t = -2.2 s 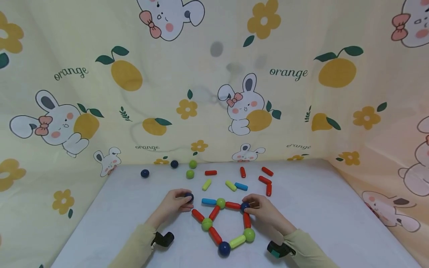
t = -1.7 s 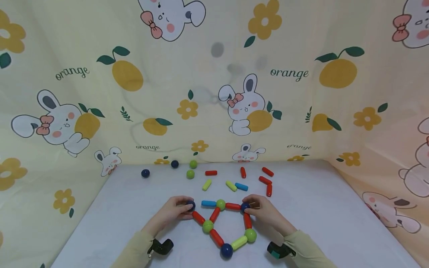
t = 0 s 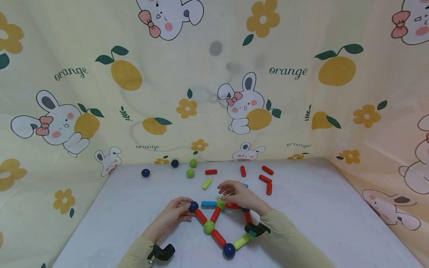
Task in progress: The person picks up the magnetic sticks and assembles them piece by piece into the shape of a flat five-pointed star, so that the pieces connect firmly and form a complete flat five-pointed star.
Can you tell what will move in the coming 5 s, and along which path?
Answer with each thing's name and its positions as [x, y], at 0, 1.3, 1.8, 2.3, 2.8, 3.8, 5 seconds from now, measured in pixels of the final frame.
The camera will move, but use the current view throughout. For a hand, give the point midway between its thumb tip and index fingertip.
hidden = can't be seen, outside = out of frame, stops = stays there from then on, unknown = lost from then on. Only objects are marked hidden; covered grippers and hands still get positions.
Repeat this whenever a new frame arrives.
magnetic stick and ball frame: [225, 226] [224, 225] [224, 226] [225, 227] [222, 225] [190, 222] [189, 222]
dark blue magnetic ball: [194, 206] [197, 205] [197, 206] [197, 205] [200, 199] [188, 190] [188, 190]
left hand: [196, 201] [199, 201] [198, 202] [208, 217] [207, 213] [182, 204] [182, 205]
right hand: [224, 193] [212, 204] [217, 201] [221, 200] [223, 200] [211, 184] [212, 190]

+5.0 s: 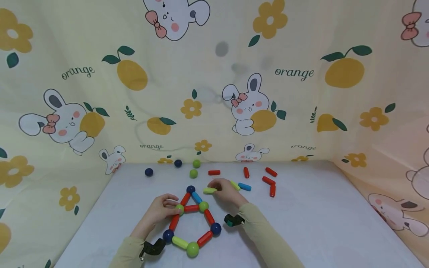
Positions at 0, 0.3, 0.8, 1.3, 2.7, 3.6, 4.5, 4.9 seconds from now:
magnetic stick and ball frame: [192, 223] [192, 223] [192, 223] [192, 223] [192, 223] [192, 223] [192, 223] [205, 221]
dark blue magnetic ball: [190, 190] [190, 190] [190, 190] [190, 190] [190, 190] [190, 190] [190, 190] [183, 198]
lime green magnetic stick: [210, 191] [214, 200] [215, 204] [216, 205] [216, 205] [216, 205] [216, 205] [213, 197]
lime green magnetic stick: [235, 185] [235, 185] [235, 185] [234, 185] [230, 201] [225, 219] [225, 219] [229, 202]
left hand: [184, 205] [185, 205] [185, 205] [185, 205] [185, 205] [185, 205] [186, 194] [186, 194]
right hand: [215, 191] [218, 199] [219, 202] [236, 189] [233, 201] [228, 214] [223, 231] [236, 212]

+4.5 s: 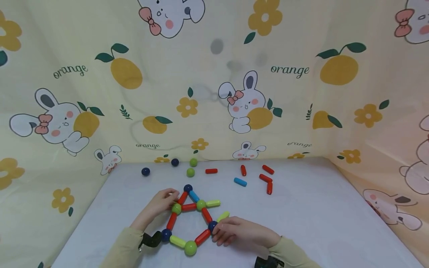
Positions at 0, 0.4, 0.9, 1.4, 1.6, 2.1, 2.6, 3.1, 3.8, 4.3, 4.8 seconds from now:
magnetic stick and ball frame: [190, 222] [203, 219] [215, 214] [215, 214] [217, 215] [229, 215] stops
dark blue magnetic ball: [188, 189] [181, 197] [184, 209] [184, 209] [186, 214] [201, 235] [204, 240] stops
lime green magnetic stick: [213, 203] [211, 196] [209, 190] [209, 190] [209, 192] [208, 201] [206, 204] stops
lime green magnetic stick: [223, 217] [226, 200] [225, 187] [225, 187] [223, 187] [218, 188] [215, 191] stops
green magnetic ball: [190, 172] [190, 172] [190, 172] [190, 172] [190, 172] [190, 172] [190, 172] [191, 172] [194, 177] [195, 186] [199, 194]
left hand: [183, 193] [183, 193] [186, 202] [187, 198] [188, 201] [200, 215] [187, 181] [193, 168] [200, 177] [202, 184] [206, 192]
right hand: [221, 229] [234, 210] [244, 196] [248, 207] [248, 209] [253, 198] stops

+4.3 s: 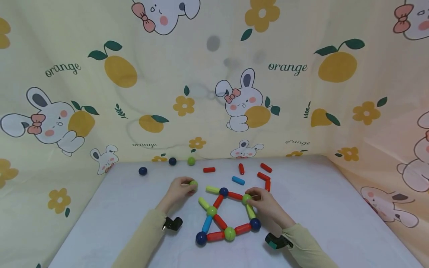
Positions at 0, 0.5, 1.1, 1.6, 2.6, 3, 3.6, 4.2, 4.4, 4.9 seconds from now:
magnetic stick and ball frame: [228, 216] [228, 216] [228, 216] [226, 216] [224, 216] [224, 216] [224, 216] [226, 216] [225, 216] [208, 217]
dark blue magnetic ball: [201, 238] [201, 238] [201, 238] [201, 238] [201, 238] [201, 238] [201, 238] [202, 240] [199, 239] [174, 217]
lime green magnetic stick: [204, 203] [204, 203] [204, 203] [204, 203] [206, 202] [206, 202] [206, 202] [206, 202] [207, 202] [200, 194]
green magnetic ball: [193, 185] [197, 193] [198, 194] [198, 193] [200, 192] [200, 193] [200, 194] [200, 193] [202, 193] [203, 184]
left hand: [200, 183] [204, 191] [202, 190] [202, 190] [203, 190] [204, 190] [201, 190] [212, 226] [209, 226] [185, 209]
right hand: [249, 197] [249, 197] [246, 189] [221, 179] [215, 187] [216, 187] [220, 184] [224, 184] [225, 184] [226, 180]

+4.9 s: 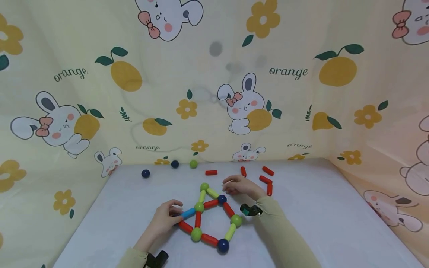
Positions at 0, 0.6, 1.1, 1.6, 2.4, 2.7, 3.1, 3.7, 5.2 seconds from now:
magnetic stick and ball frame: [210, 220] [192, 216] [192, 216] [192, 215] [192, 216] [192, 215] [195, 215] stops
dark blue magnetic ball: [176, 220] [159, 211] [159, 211] [159, 211] [159, 211] [160, 210] [162, 209] stops
lime green magnetic stick: [202, 197] [188, 192] stops
lime green magnetic stick: [213, 194] [199, 190] stops
green magnetic ball: [205, 187] [192, 183] stops
red magnetic stick: [211, 173] [211, 173] [210, 173] [209, 173] [215, 180] [222, 188] [221, 198] stops
left hand: [187, 211] [169, 204] [170, 204] [170, 204] [170, 204] [170, 204] [173, 204] [176, 203] [172, 204]
right hand: [228, 183] [222, 174] [217, 174] [214, 173] [219, 181] [225, 188] [225, 198] [227, 199] [243, 185]

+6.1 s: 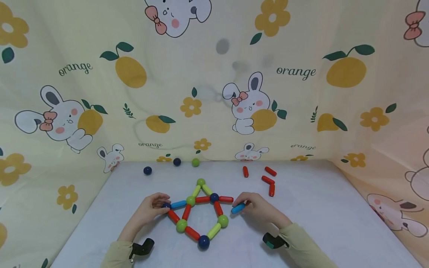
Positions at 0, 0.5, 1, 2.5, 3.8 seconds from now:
magnetic stick and ball frame: [200, 214] [200, 213] [200, 213] [217, 208] [222, 209]
dark blue magnetic ball: [167, 206] [167, 206] [167, 206] [198, 238] [217, 243]
lime green magnetic stick: [196, 191] [196, 191] [196, 191] [196, 202] [201, 209]
lime green magnetic stick: [207, 190] [207, 190] [207, 190] [200, 192] [202, 197]
green magnetic ball: [200, 182] [200, 182] [200, 182] [189, 194] [191, 202]
red magnetic stick: [227, 199] [227, 199] [227, 199] [217, 181] [214, 182]
light blue magnetic stick: [238, 208] [234, 213] [233, 214] [230, 182] [227, 181]
left hand: [173, 202] [174, 202] [174, 202] [201, 221] [195, 194]
right hand: [240, 207] [236, 211] [241, 205] [247, 193] [255, 200]

